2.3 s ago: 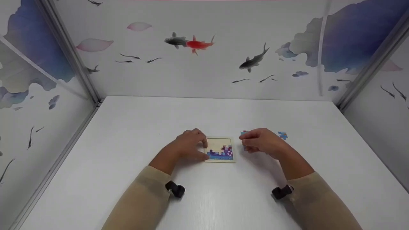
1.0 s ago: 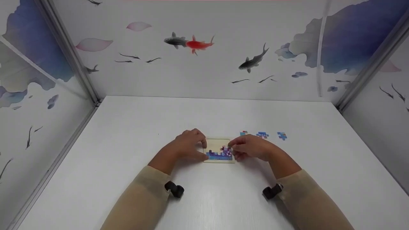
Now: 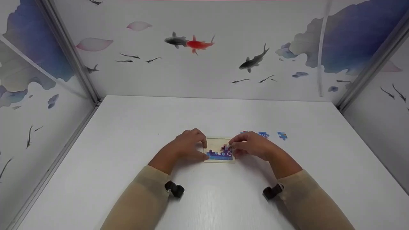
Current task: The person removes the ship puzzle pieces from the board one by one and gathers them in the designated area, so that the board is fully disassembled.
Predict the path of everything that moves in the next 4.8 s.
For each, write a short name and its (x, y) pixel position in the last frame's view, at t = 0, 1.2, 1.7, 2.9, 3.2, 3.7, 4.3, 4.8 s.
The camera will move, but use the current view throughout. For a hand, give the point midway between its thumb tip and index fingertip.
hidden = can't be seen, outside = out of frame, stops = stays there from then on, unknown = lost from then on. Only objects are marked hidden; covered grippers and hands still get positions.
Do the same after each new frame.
purple and pink puzzle piece: (226, 148) (236, 142) (269, 136) (287, 150) stops
right hand: (234, 146) (242, 139) (273, 133) (292, 145) (291, 142) (257, 139) (220, 140) (217, 144)

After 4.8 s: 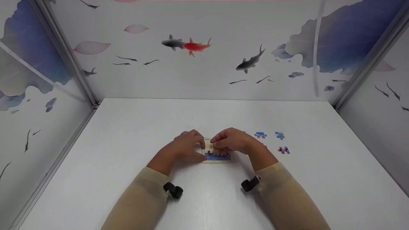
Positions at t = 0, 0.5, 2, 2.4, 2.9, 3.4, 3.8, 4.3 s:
blue corner puzzle piece with orange spot: (209, 156) (209, 156) (211, 156) (214, 156) (237, 157) (249, 160) stops
right hand: (215, 145) (215, 151) (216, 151) (219, 150) (241, 152) (252, 155) stops

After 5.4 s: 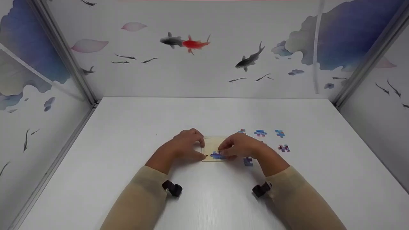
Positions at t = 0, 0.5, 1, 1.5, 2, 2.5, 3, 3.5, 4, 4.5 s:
blue and purple edge puzzle piece: (217, 155) (217, 155) (217, 155) (217, 155) (217, 154) (218, 154) (232, 152) (266, 154) (267, 160) (267, 161)
right hand: (223, 153) (224, 154) (224, 153) (225, 154) (225, 152) (226, 151) (241, 149) (272, 152) (273, 157) (273, 158)

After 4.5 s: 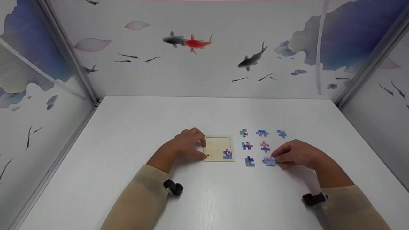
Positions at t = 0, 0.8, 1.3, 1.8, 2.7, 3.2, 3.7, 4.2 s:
blue corner puzzle piece with lifebuoy: (228, 154) (228, 154) (228, 154) (228, 154) (228, 153) (228, 153) (244, 152) (277, 158)
right hand: (275, 159) (253, 151) (235, 144) (232, 147) (232, 150) (233, 149) (248, 146) (280, 152)

